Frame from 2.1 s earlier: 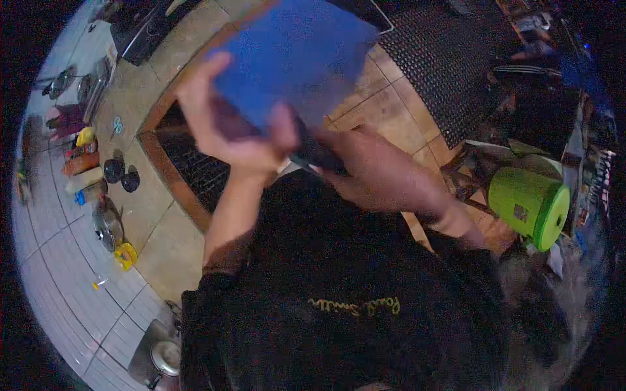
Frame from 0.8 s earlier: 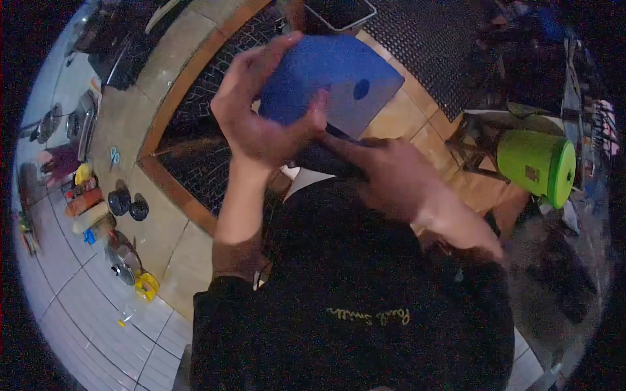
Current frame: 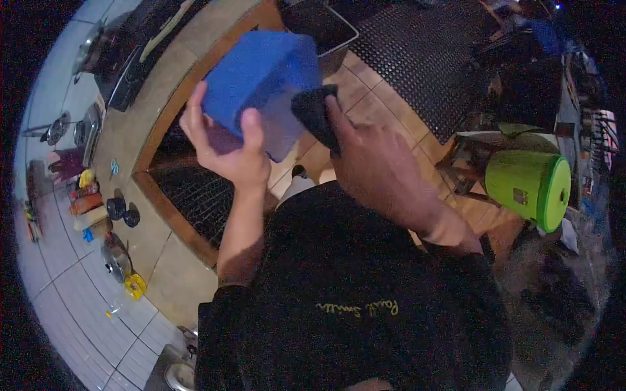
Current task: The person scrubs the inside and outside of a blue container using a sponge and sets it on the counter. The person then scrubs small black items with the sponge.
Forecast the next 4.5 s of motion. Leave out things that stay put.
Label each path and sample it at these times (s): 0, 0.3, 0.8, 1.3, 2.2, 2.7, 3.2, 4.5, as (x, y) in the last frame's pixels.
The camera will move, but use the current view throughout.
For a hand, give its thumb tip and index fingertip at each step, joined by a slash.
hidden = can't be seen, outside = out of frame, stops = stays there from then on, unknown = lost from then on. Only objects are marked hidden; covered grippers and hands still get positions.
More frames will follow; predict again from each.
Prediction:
blue translucent plastic container: (262, 88) (312, 78) (343, 91) (353, 98) (304, 106) (297, 104) (302, 95) (280, 84)
dark scrubbing cloth: (315, 112) (339, 94) (355, 166) (346, 134) (292, 113) (277, 129) (281, 127) (331, 137)
left hand: (252, 106)/(197, 88) (318, 96)/(265, 63) (346, 121)/(308, 79) (320, 113)/(285, 79) (277, 90)/(265, 71) (262, 90)/(251, 68) (265, 89)/(249, 61) (238, 122)/(188, 81)
right hand: (348, 153)/(339, 103) (367, 118)/(352, 74) (346, 159)/(336, 160) (330, 137)/(319, 136) (322, 124)/(308, 119) (303, 151)/(288, 136) (316, 154)/(299, 137) (325, 139)/(322, 144)

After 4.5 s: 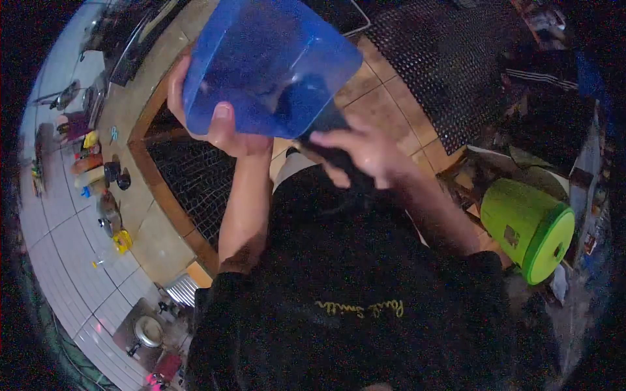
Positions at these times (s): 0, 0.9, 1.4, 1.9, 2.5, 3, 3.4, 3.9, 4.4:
blue translucent plastic container: (269, 68) (286, 75) (299, 70) (298, 68) (288, 54) (300, 73) (285, 71) (314, 65) (318, 70)
dark scrubbing cloth: (323, 127) (357, 130) (371, 122) (396, 90) (312, 84) (329, 94) (347, 116) (352, 131) (350, 128)
left hand: (219, 104)/(181, 61) (223, 107)/(184, 60) (248, 106)/(195, 54) (269, 105)/(215, 48) (276, 86)/(218, 36) (287, 112)/(239, 54) (264, 108)/(218, 61) (270, 116)/(208, 51) (278, 115)/(218, 40)
right hand: (316, 128)/(314, 133) (330, 107)/(328, 120) (341, 105)/(338, 123) (392, 84)/(390, 86) (356, 116)/(328, 62) (355, 122)/(348, 95) (375, 145)/(353, 110) (350, 118)/(340, 127) (355, 115)/(350, 133)

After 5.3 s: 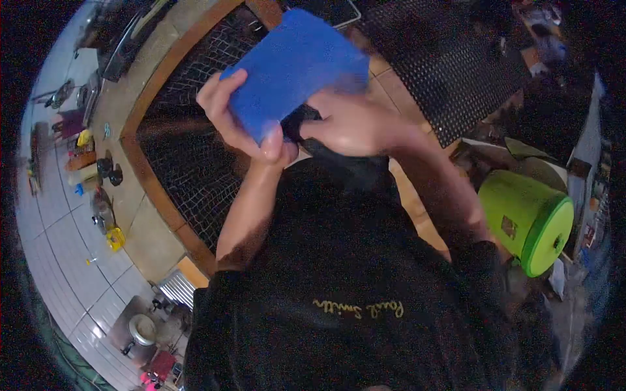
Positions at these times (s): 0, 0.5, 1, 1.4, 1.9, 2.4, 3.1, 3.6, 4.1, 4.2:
blue translucent plastic container: (293, 73) (281, 81) (273, 61) (262, 42) (237, 43) (263, 42) (271, 36) (284, 55) (271, 73) (261, 73)
dark scrubbing cloth: (313, 132) (296, 136) (295, 124) (276, 101) (251, 91) (257, 81) (261, 72) (308, 88) (300, 108) (295, 103)
left hand: (288, 129)/(234, 75) (271, 148)/(227, 78) (264, 96)/(228, 57) (230, 76)/(205, 43) (197, 69)/(187, 43) (213, 54)/(220, 38) (216, 64)/(233, 33) (233, 75)/(266, 65) (223, 95)/(255, 77) (218, 97)/(249, 78)
right hand: (303, 130)/(301, 113) (306, 141)/(303, 116) (290, 132)/(287, 121) (273, 112)/(269, 95) (245, 106)/(246, 99) (252, 94)/(256, 83) (250, 85)/(261, 81) (282, 94)/(293, 90) (294, 120)/(299, 96) (294, 116)/(295, 96)

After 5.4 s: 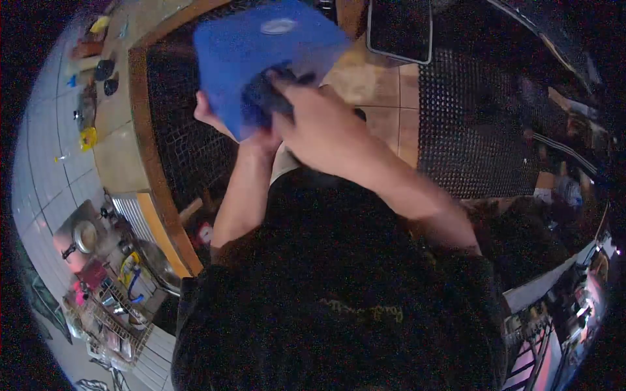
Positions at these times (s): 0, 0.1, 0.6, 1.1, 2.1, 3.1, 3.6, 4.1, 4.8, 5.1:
blue translucent plastic container: (266, 64) (262, 67) (240, 68) (217, 72) (191, 82) (171, 84) (169, 65) (150, 82) (199, 118) (184, 127)
dark scrubbing cloth: (269, 96) (250, 121) (226, 109) (232, 90) (203, 104) (160, 133) (147, 108) (174, 41) (198, 68) (245, 74)
left hand: (190, 97)/(230, 54) (192, 90)/(231, 53) (176, 103)/(211, 65) (174, 111)/(206, 70) (144, 130)/(168, 90) (145, 127)/(160, 90) (132, 115)/(149, 78) (130, 115)/(140, 74) (168, 117)/(174, 90) (166, 120)/(174, 99)
right hand: (279, 122)/(277, 93) (258, 145)/(257, 115) (238, 137)/(241, 118) (244, 93)/(247, 75) (216, 132)/(221, 120) (179, 136)/(181, 128) (154, 109)/(158, 97) (161, 70)/(174, 46) (207, 89)/(203, 72) (242, 110)/(250, 97)

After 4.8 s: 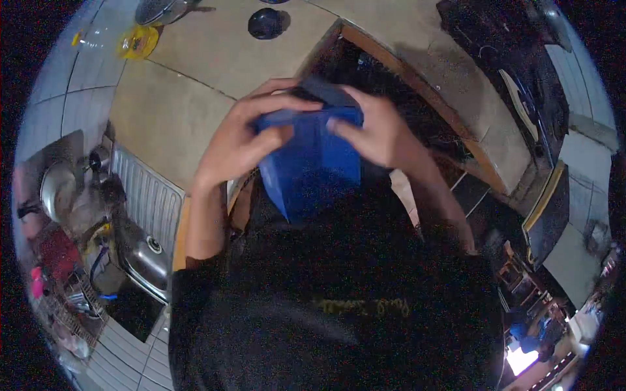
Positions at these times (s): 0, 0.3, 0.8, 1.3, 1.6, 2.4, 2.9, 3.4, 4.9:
blue translucent plastic container: (311, 161) (301, 169) (324, 164) (334, 149) (362, 147) (256, 153) (247, 162) (229, 151) (247, 104)
dark scrubbing cloth: (333, 96) (366, 147) (368, 159) (380, 157) (449, 161) (274, 197) (277, 152) (233, 130) (264, 42)
left hand: (293, 142)/(313, 112) (287, 143)/(300, 117) (319, 129)/(326, 106) (302, 123)/(319, 87) (321, 120)/(324, 89) (258, 122)/(261, 108) (249, 109)/(249, 102) (210, 98)/(214, 111) (211, 108)/(212, 95)
right hand: (331, 132)/(329, 101) (349, 184)/(344, 159) (390, 185)/(366, 149) (382, 172)/(366, 144) (455, 209)/(428, 173) (261, 218)/(262, 214) (278, 179)/(290, 177) (253, 149)/(252, 128) (260, 45)/(253, 46)

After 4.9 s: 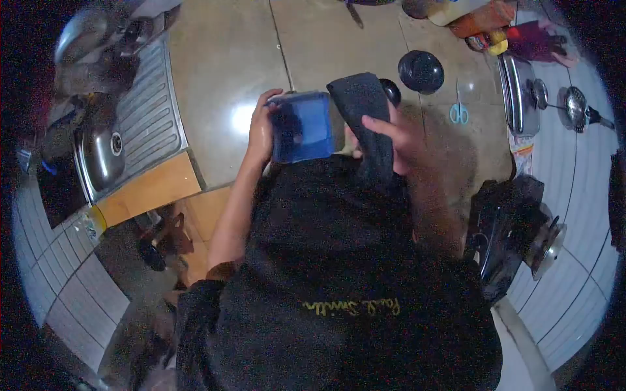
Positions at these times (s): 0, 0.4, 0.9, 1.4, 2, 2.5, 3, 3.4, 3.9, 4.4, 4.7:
blue translucent plastic container: (300, 127) (308, 124) (311, 133) (300, 129) (297, 120) (308, 120) (305, 115) (296, 108) (300, 129) (295, 121) (292, 116)
dark scrubbing cloth: (364, 117) (347, 140) (283, 138) (318, 153) (294, 104) (312, 130) (269, 133) (283, 127) (270, 141) (264, 126) (265, 183)
left hand: (272, 105)/(281, 92) (281, 110)/(290, 98) (282, 110)/(298, 100) (284, 91)/(300, 94) (281, 84)/(306, 80) (289, 97)/(314, 77) (274, 103)/(302, 73) (256, 98)/(292, 58) (264, 125)/(298, 75) (237, 111)/(275, 60) (234, 97)/(269, 56)
right hand: (362, 124)/(352, 105) (342, 158)/(356, 131) (282, 140)/(286, 138) (307, 140)/(314, 136) (295, 133)/(294, 115) (304, 150)/(312, 155) (265, 137)/(273, 136) (292, 159)/(296, 136) (272, 168)/(274, 159) (264, 163)/(274, 156) (271, 198)/(278, 186)

